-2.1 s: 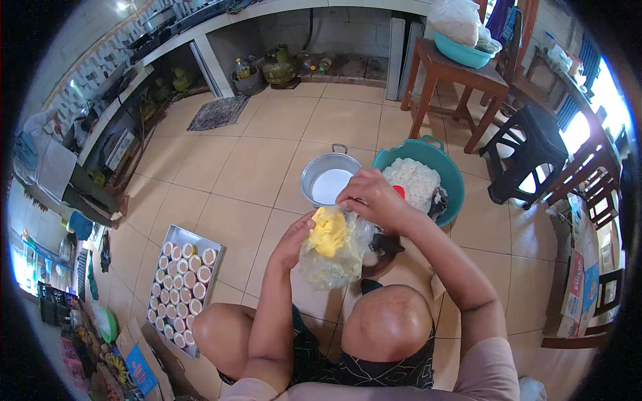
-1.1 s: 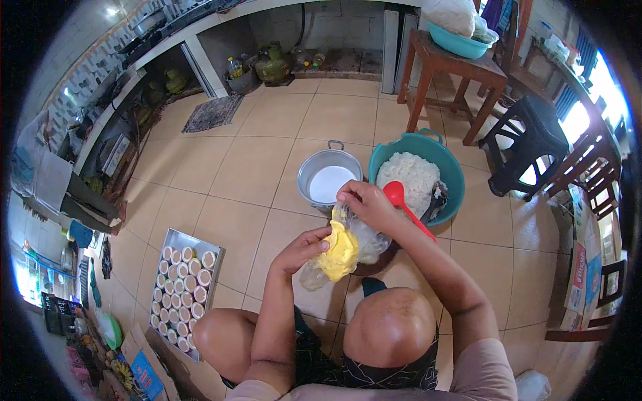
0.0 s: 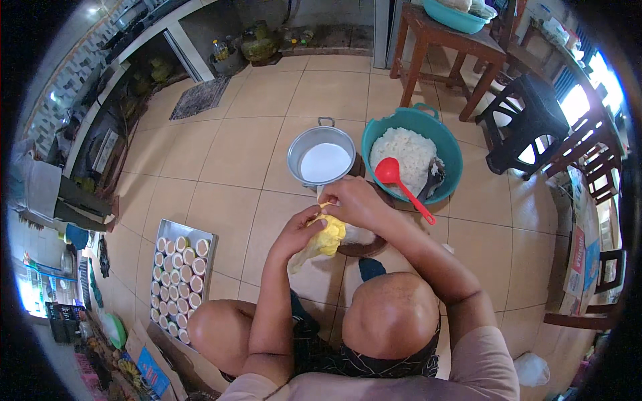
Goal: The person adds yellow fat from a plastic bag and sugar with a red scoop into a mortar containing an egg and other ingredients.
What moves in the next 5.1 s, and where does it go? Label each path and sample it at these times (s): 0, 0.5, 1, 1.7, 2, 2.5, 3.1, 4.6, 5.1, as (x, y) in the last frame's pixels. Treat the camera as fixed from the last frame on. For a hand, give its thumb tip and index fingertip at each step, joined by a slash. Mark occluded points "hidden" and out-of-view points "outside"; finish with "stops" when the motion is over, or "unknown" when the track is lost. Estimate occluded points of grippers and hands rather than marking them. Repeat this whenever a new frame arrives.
plastic bag of yellow margarine: (325, 237) (312, 216) (325, 222) (329, 231) (323, 213) (325, 216) (329, 227) (331, 226) (326, 228)
left hand: (325, 223)/(329, 211) (283, 204)/(300, 197) (296, 207)/(319, 205) (305, 216)/(326, 214) (305, 204)/(321, 203) (312, 205)/(322, 202) (324, 215)/(329, 213) (308, 211)/(329, 207) (314, 215)/(326, 213)
right hand: (327, 209)/(328, 201) (362, 204)/(362, 202) (346, 178)/(337, 182) (338, 186)/(341, 194) (348, 186)/(349, 184) (343, 211)/(339, 183) (339, 227)/(338, 210) (364, 198)/(361, 192) (341, 225)/(334, 209)

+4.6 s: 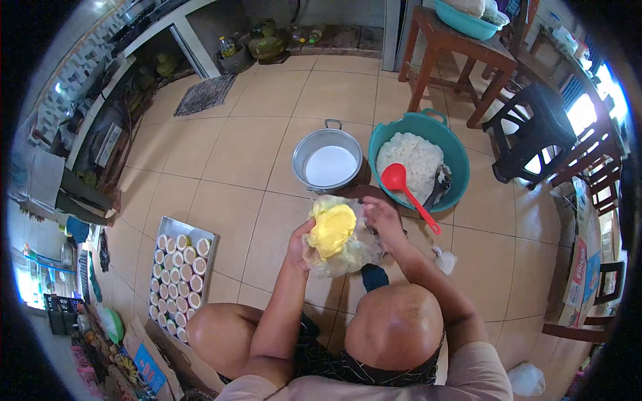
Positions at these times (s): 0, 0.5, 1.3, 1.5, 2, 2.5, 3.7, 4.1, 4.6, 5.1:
plastic bag of yellow margarine: (335, 233) (330, 235) (329, 232) (336, 229) (332, 228) (332, 236) (338, 233) (332, 232) (332, 232) (303, 214)
right hand: (369, 205)/(367, 198) (345, 233)/(339, 216) (346, 221)/(344, 213) (354, 218)/(349, 207) (361, 234)/(342, 213) (363, 237)/(338, 222) (358, 234)/(352, 217) (353, 234)/(350, 222) (357, 226)/(354, 219) (375, 230)/(367, 222)

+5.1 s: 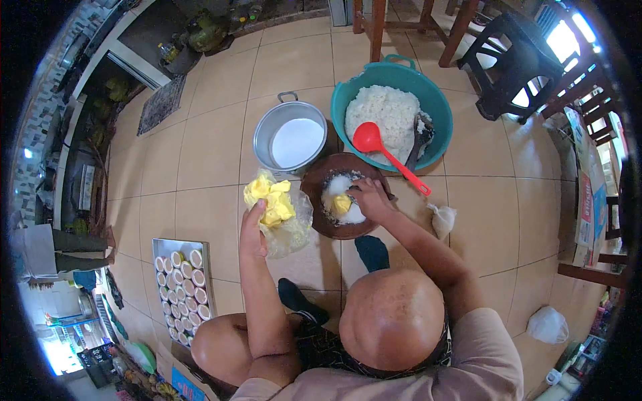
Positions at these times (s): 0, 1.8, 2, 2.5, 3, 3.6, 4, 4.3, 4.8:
plastic bag of yellow margarine: (274, 207) (261, 206) (260, 205) (259, 206) (257, 206) (242, 212) (256, 206) (274, 208) (289, 204)
left hand: (261, 201)/(269, 193) (245, 201)/(253, 193) (244, 201)/(252, 193) (237, 199)/(248, 190) (229, 202)/(243, 189) (217, 226)/(222, 196) (226, 215)/(239, 191) (236, 207)/(258, 182) (264, 200)/(283, 186)
right hand: (361, 200)/(351, 193) (355, 205)/(346, 193) (353, 209)/(345, 198) (355, 218)/(344, 205) (377, 213)/(366, 199) (352, 243)/(349, 222) (354, 237)/(346, 227) (348, 222)/(345, 209) (317, 168)/(308, 158)

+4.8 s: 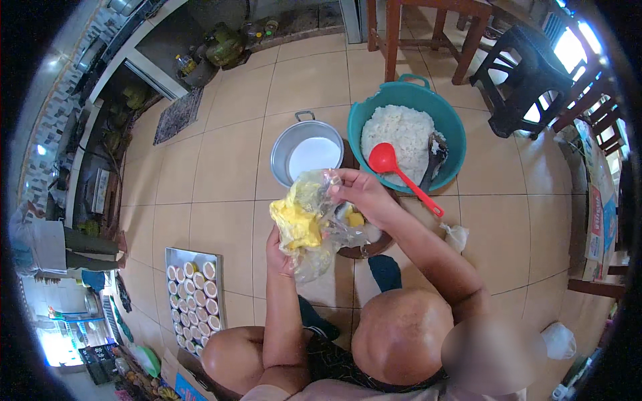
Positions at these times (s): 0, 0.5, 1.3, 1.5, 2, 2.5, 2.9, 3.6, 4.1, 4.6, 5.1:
plastic bag of yellow margarine: (304, 225) (288, 230) (329, 223) (338, 231) (342, 227) (377, 242) (446, 256) (463, 264) (468, 261) stops
left hand: (279, 220)/(298, 206) (260, 221)/(279, 205) (312, 222)/(321, 211) (320, 229)/(331, 219) (318, 220)/(344, 217) (367, 237)/(366, 228) (355, 229)/(359, 225) (337, 225)/(341, 220) (347, 231)/(351, 226) (349, 236)/(352, 231) (342, 228)/(346, 224)
right hand: (332, 191)/(324, 180) (351, 241)/(341, 232) (344, 224)/(344, 211) (346, 216)/(352, 187) (352, 251)/(341, 227) (380, 244)/(379, 218) (453, 256)/(441, 254) (466, 262)/(469, 260) (477, 242)/(483, 240) (443, 196)/(439, 194) (437, 180)/(444, 176)

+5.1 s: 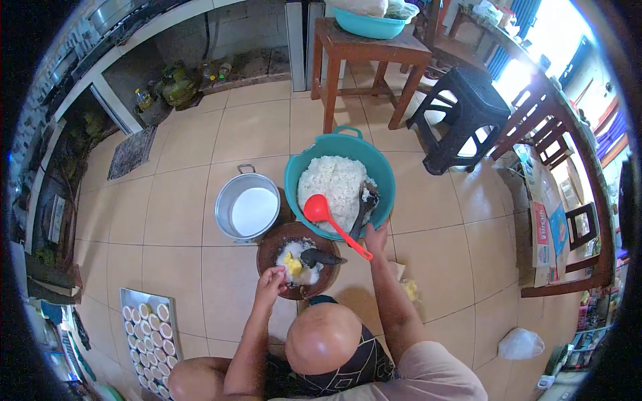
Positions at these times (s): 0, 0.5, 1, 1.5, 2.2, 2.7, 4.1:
red plastic ladle: (330, 219) (330, 219) (330, 219) (323, 219) (386, 211) (402, 226) (358, 219)
black rice paddle: (366, 206) (366, 206) (366, 206) (366, 206) (365, 217) (362, 210) (327, 218)
left hand: (283, 272)/(286, 269) (278, 257)/(282, 254) (278, 240)/(283, 237) (258, 248)/(262, 242) (343, 249)/(340, 234) (356, 237)/(350, 236) (316, 248)/(321, 252)
right hand: (372, 222)/(379, 218) (367, 235)/(373, 231) (373, 266)/(368, 269) (336, 233)/(331, 233) (384, 249)/(377, 243) (398, 264)/(386, 270) (366, 269)/(366, 256)

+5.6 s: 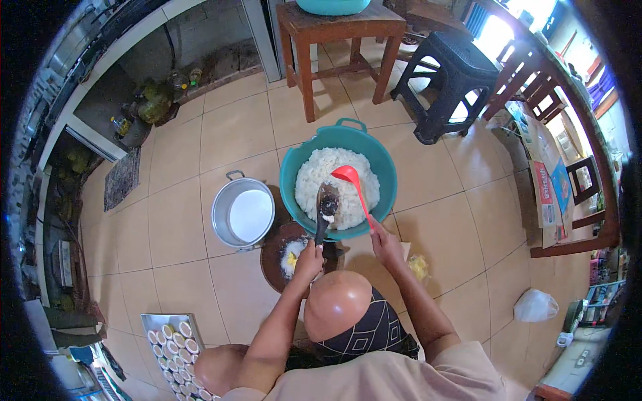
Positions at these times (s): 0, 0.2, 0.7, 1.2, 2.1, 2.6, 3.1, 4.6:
red plastic ladle: (355, 183) (345, 193) (350, 190) (358, 202) (347, 227) (359, 196) (392, 202) (253, 199)
black rice paddle: (326, 209) (321, 210) (324, 208) (322, 208) (321, 206) (323, 207) (319, 205) (345, 193)
left hand: (321, 247)/(319, 247) (317, 247)/(314, 247) (318, 247)/(313, 245) (318, 247)/(316, 247) (319, 246)/(319, 249) (320, 246)/(320, 248) (314, 249)/(311, 250) (181, 274)/(185, 265)
right hand: (374, 233)/(373, 218) (370, 240)/(367, 224) (372, 238)/(370, 222) (380, 253)/(378, 237) (379, 269)/(374, 254) (375, 247)/(374, 233) (395, 259)/(396, 244) (294, 218)/(288, 209)

